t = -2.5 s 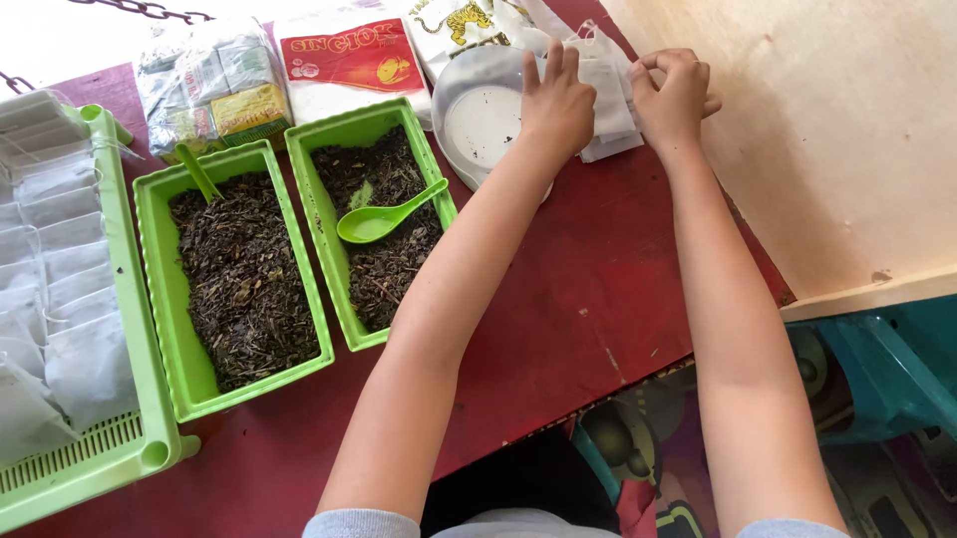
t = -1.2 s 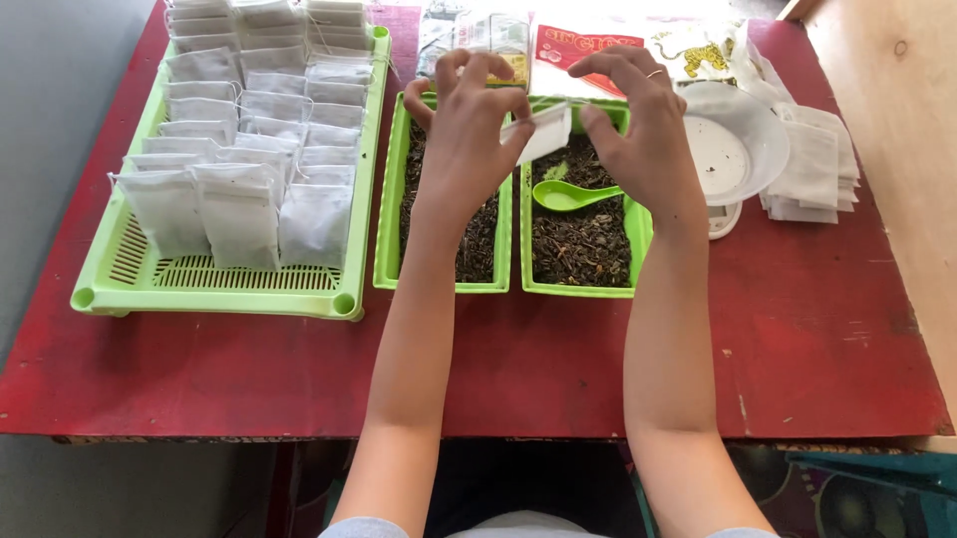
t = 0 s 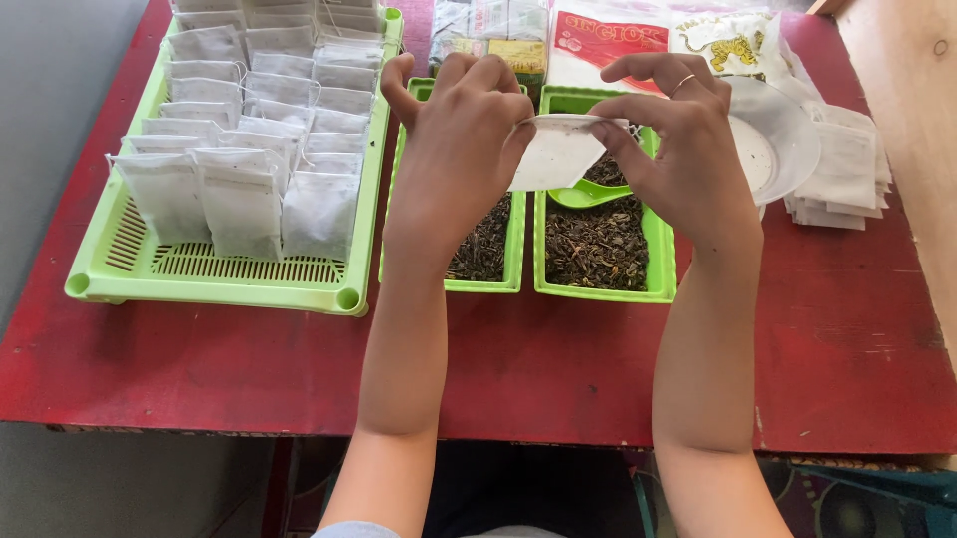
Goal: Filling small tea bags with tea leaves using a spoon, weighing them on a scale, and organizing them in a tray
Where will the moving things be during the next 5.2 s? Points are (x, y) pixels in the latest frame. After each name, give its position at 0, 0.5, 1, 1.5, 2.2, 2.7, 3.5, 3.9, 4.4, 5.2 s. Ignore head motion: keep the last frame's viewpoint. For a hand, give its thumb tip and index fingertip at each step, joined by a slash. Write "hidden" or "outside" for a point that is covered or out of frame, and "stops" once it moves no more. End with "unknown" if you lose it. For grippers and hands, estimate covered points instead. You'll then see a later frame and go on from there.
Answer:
white drawstring tea bag: (555, 154) (585, 153) (575, 171) (560, 156) (563, 142) (560, 134) (563, 130) (568, 129) (570, 140) (595, 116)
left hand: (527, 128)/(522, 139) (561, 141)/(556, 117) (562, 136)/(548, 136) (547, 126)/(541, 123) (571, 129)/(550, 126) (541, 108)/(528, 112) (542, 112)/(540, 112) (534, 113)/(535, 113) (570, 131)/(550, 128) (564, 126)/(550, 132)
right hand: (594, 129)/(591, 120) (570, 139)/(602, 137) (568, 127)/(595, 137) (579, 133)/(575, 120) (587, 122)/(589, 116) (566, 147)/(592, 126) (593, 164)/(579, 98) (595, 123)/(606, 114) (593, 116)/(607, 116) (620, 89)/(634, 88)

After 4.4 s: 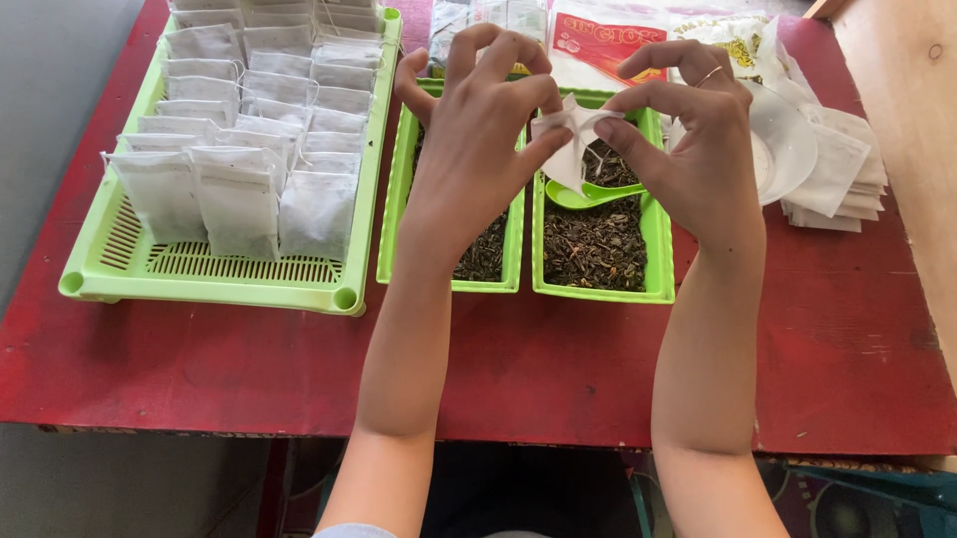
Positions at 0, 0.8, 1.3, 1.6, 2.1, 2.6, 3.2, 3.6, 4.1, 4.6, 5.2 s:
white drawstring tea bag: (570, 142) (595, 118) (609, 118) (605, 127) (610, 120) (547, 110) (544, 112) (546, 111) (552, 118) (551, 126) (550, 145)
green plastic spoon: (594, 194) (594, 194) (594, 194) (594, 194) (594, 194) (594, 194) (600, 195) (602, 171) (626, 131) (615, 188) (643, 140)
left hand: (569, 133)/(550, 129) (564, 128)/(550, 134) (561, 185)/(566, 155) (594, 210)/(563, 94) (543, 208)/(532, 105) (520, 153)/(523, 115) (503, 153)/(510, 105) (497, 142)/(510, 111) (500, 151)/(523, 136) (504, 157)/(519, 139) (483, 168)/(519, 147)
right hand: (593, 119)/(607, 119) (620, 92)/(634, 91) (640, 94)/(646, 84) (641, 88)/(649, 80) (646, 82)/(660, 84) (620, 159)/(622, 111) (639, 207)/(644, 204) (629, 160)/(634, 155) (640, 124)/(650, 117) (632, 162)/(631, 172) (693, 95)/(701, 97)

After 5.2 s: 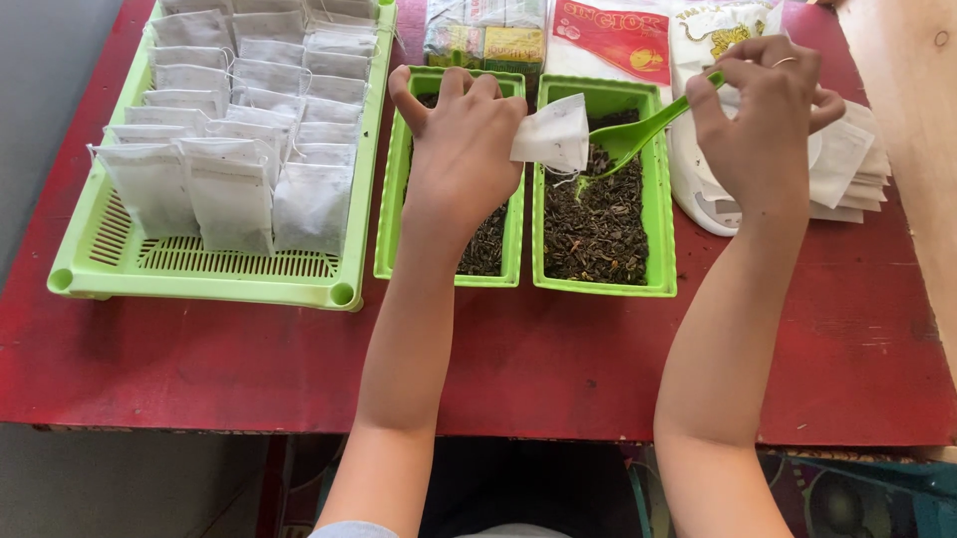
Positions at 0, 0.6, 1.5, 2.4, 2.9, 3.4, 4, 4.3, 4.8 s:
white drawstring tea bag: (549, 136) (551, 135) (543, 109) (545, 109) (551, 117) (547, 141) (557, 136) (556, 125) (550, 138)
green plastic spoon: (644, 130) (674, 105) (641, 48) (621, 140) (610, 176) (664, 127) (651, 78) (680, 34) (599, 160)
left hand: (480, 160)/(517, 138) (531, 173)/(519, 140) (563, 133)/(527, 135) (557, 141)/(512, 143) (561, 153)/(519, 146) (547, 181)/(505, 184) (565, 174)/(525, 170) (565, 161)/(517, 165) (556, 172)/(510, 176)
right hand: (694, 84)/(703, 86) (764, 48)/(751, 74) (728, 65)/(705, 47) (638, 113)/(648, 119) (624, 140)/(626, 145) (726, 68)/(723, 87) (718, 53)/(703, 62) (787, 26)/(760, 38) (620, 120)/(639, 123)

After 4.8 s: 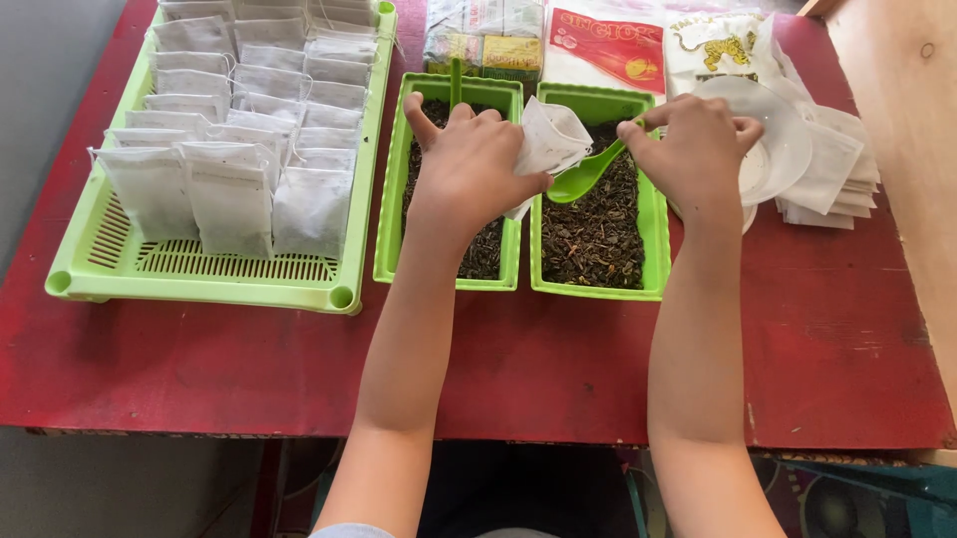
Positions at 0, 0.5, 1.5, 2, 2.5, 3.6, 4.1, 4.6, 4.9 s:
white drawstring tea bag: (549, 143) (554, 132) (610, 118) (614, 106) (627, 88) (607, 84) (624, 61) (620, 60) (612, 63)
green plastic spoon: (597, 166) (601, 194) stops
left hand: (554, 177)/(509, 180) (558, 168)/(517, 169) (586, 114)/(586, 111) (556, 89)/(557, 98) (574, 90)/(573, 96) (617, 161)/(578, 158) (590, 135)/(587, 136) (612, 147)/(572, 95) (624, 138)/(575, 139)
right hand: (617, 127)/(636, 130) (664, 132)/(669, 143) (645, 89)/(623, 92) (659, 76)/(680, 74) (685, 59)/(695, 66) (619, 151)/(615, 125) (621, 124)/(626, 98) (623, 114)/(626, 99) (604, 135)/(604, 126)

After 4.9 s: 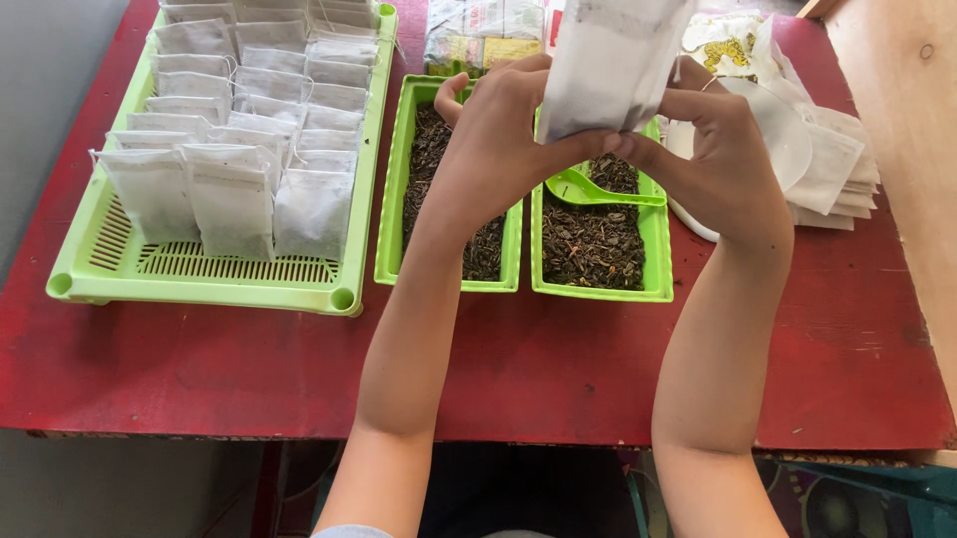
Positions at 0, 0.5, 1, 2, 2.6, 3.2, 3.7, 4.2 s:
white drawstring tea bag: (613, 64) (644, 65) (627, 65) (643, 95) (637, 92) (638, 75) stops
left hand: (626, 138)/(577, 140) (607, 131)/(573, 168) (607, 132)/(578, 141) (617, 155)/(573, 178) (622, 120)/(613, 121) (595, 93)/(559, 136) (598, 85)/(554, 135) (623, 155)/(572, 164)
right hand: (606, 136)/(605, 127) (613, 124)/(616, 117) (612, 125)/(617, 118) (612, 123)/(626, 107) (619, 115)/(607, 97) (639, 85)/(634, 101) (629, 104)/(635, 98) (628, 109)/(632, 107)

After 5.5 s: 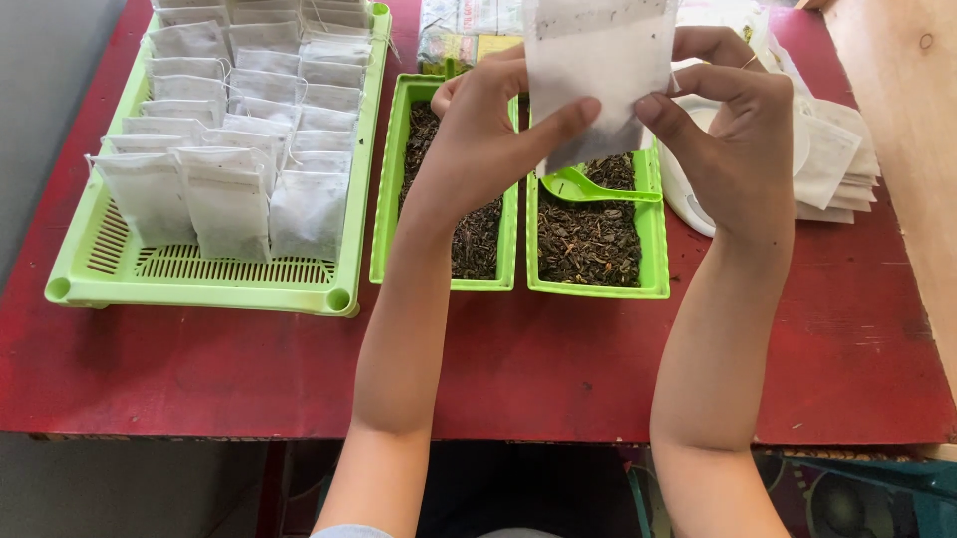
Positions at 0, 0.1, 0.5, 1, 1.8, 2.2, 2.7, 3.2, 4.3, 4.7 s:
white drawstring tea bag: (598, 78) (598, 77) (595, 81) (618, 73) (616, 110) (617, 130) (610, 130) (563, 108) (601, 130) (571, 116)
left hand: (600, 104)/(593, 103) (598, 110)/(580, 99) (593, 99)/(589, 110) (609, 146)/(578, 141) (604, 100)/(596, 101) (618, 133)/(605, 91) (605, 94)/(587, 97) (552, 84)/(547, 77) (635, 201)/(594, 99) (539, 164)/(522, 121)
right hand: (630, 96)/(643, 94) (627, 106)/(646, 97) (632, 104)/(646, 96) (629, 108)/(636, 89) (619, 117)/(637, 86) (629, 97)/(646, 86) (594, 121)/(637, 91) (596, 111)/(603, 71) (643, 92)/(648, 79) (628, 136)/(633, 100)

